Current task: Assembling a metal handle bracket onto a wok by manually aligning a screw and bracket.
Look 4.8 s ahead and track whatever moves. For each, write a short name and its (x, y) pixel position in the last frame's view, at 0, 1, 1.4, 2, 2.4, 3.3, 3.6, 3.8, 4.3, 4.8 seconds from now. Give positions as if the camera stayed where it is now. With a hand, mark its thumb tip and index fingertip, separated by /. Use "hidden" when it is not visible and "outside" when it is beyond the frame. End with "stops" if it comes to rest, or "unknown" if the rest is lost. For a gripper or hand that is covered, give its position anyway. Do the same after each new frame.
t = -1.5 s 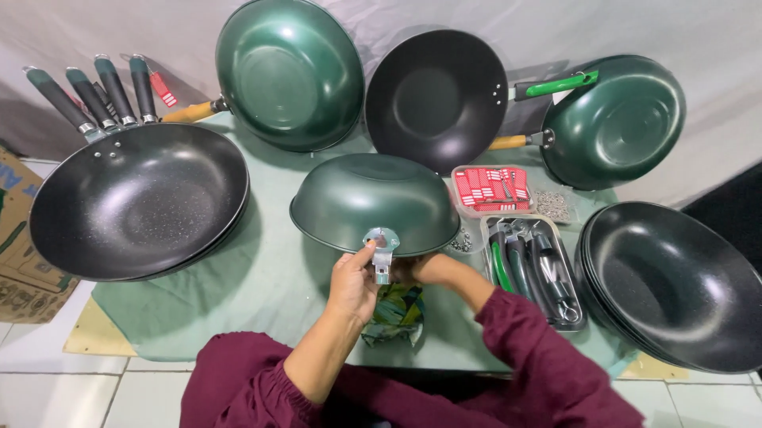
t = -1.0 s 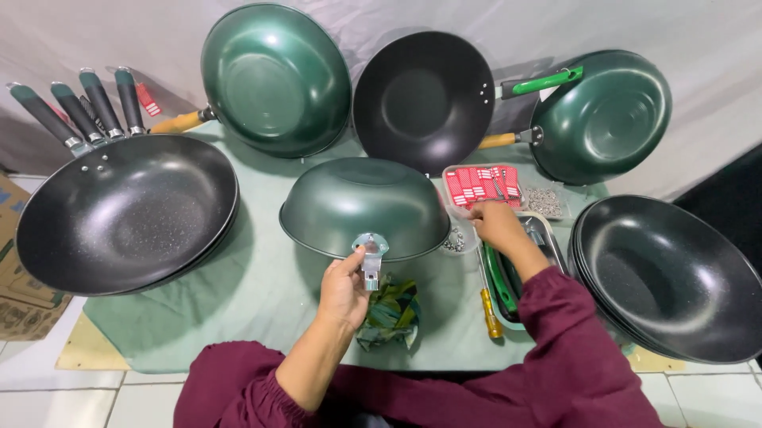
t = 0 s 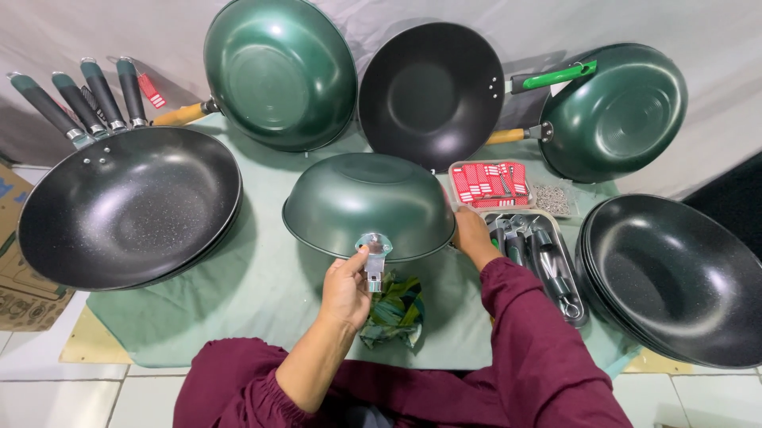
right hand: (450, 219)/(457, 216) (484, 197)/(477, 194) (473, 172)/(471, 162) (386, 244)/(382, 242) (378, 243)/(375, 245) (375, 243)/(381, 249) (377, 241)/(386, 248) (375, 243)/(379, 247) (384, 239)/(377, 247) (374, 243)/(379, 248)

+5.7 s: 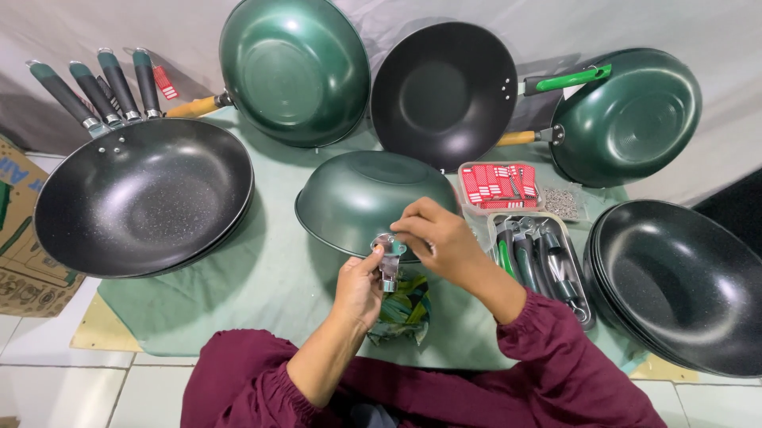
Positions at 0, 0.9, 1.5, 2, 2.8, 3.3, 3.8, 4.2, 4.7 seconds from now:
small silver wrench: (425, 244) (416, 250) (426, 243) (419, 256) (424, 251) (427, 248) (423, 253) (426, 247) (445, 234)
right hand: (397, 231)/(394, 231) (386, 235)/(395, 239) (396, 225)/(397, 226) (392, 235)/(392, 243) (418, 209)/(423, 213) (398, 234)/(393, 231) (393, 237)/(394, 242) (393, 235)/(403, 238) (412, 212)/(414, 209)

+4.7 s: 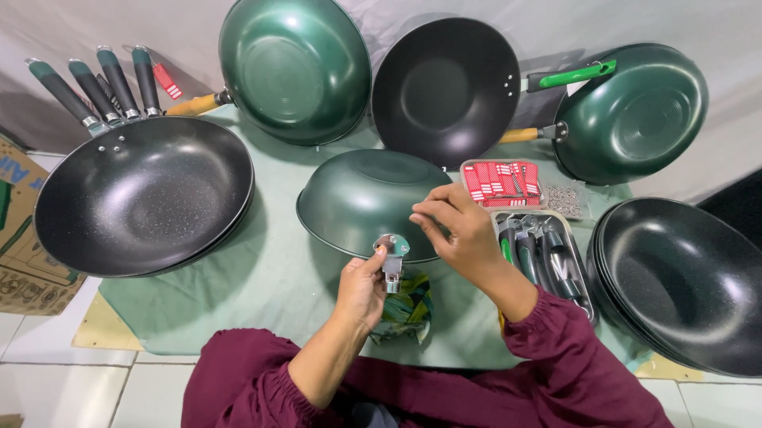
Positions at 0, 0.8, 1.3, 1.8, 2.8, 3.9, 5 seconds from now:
small silver wrench: (446, 234) (423, 253) (441, 235) (435, 246) (423, 251) (424, 255) (443, 234)
right hand: (413, 212)/(415, 209) (393, 235)/(396, 241) (408, 217)/(416, 224) (402, 225)/(399, 226) (393, 236)/(402, 240) (399, 233)/(392, 242) (411, 213)/(415, 216)

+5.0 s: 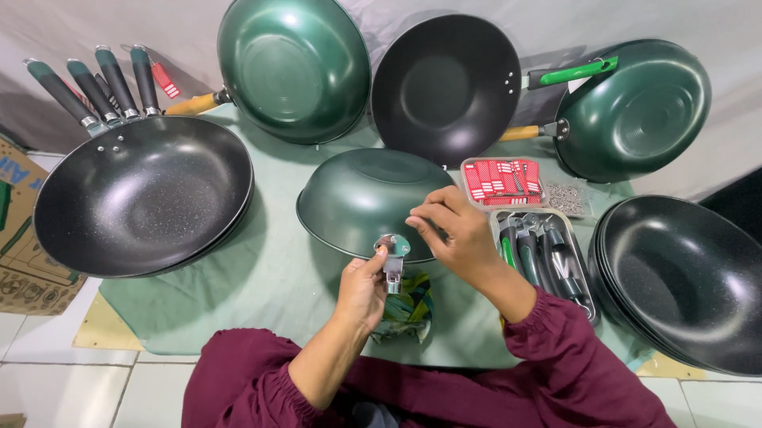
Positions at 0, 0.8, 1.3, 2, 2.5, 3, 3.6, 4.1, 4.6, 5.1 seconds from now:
small silver wrench: (443, 235) (425, 254) (423, 252) (434, 246) (424, 255) (421, 254) (441, 239) (422, 254) (420, 256) (415, 255)
right hand: (411, 214)/(415, 217) (396, 236)/(395, 242) (393, 236)/(402, 241) (404, 224)/(405, 229) (394, 235)/(395, 241) (390, 237)/(400, 240) (408, 218)/(413, 223) (392, 235)/(392, 238) stops

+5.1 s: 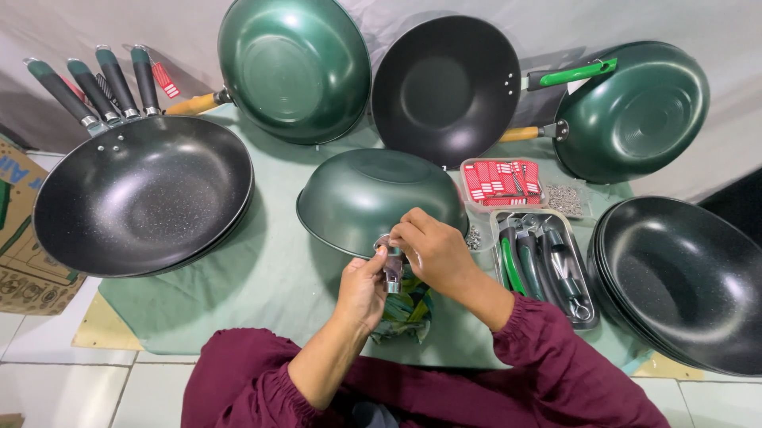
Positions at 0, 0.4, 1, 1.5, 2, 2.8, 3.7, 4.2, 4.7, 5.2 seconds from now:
small silver wrench: (416, 254) (438, 235) (419, 254) (411, 258) (408, 260) hidden hidden hidden hidden hidden
right hand: (391, 232)/(397, 239) (410, 217)/(412, 222) (391, 234)/(397, 237) (388, 234)/(398, 236) (388, 235)/(400, 240) (497, 173)/(502, 176) (467, 232)/(466, 225) (464, 232)/(465, 226) (479, 225)/(483, 220) (430, 309)/(429, 303)

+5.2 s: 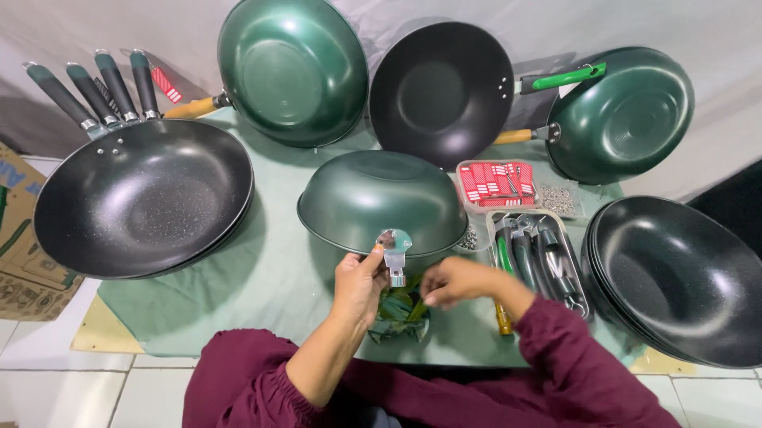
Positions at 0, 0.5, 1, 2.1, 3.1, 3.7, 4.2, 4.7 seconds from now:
right hand: (429, 305)/(428, 298) (399, 303)/(410, 303) (414, 350)/(423, 343) (412, 302)/(417, 287) (474, 228)/(472, 227) (461, 223)/(467, 219) (474, 221)/(477, 221) (475, 162)/(475, 151)

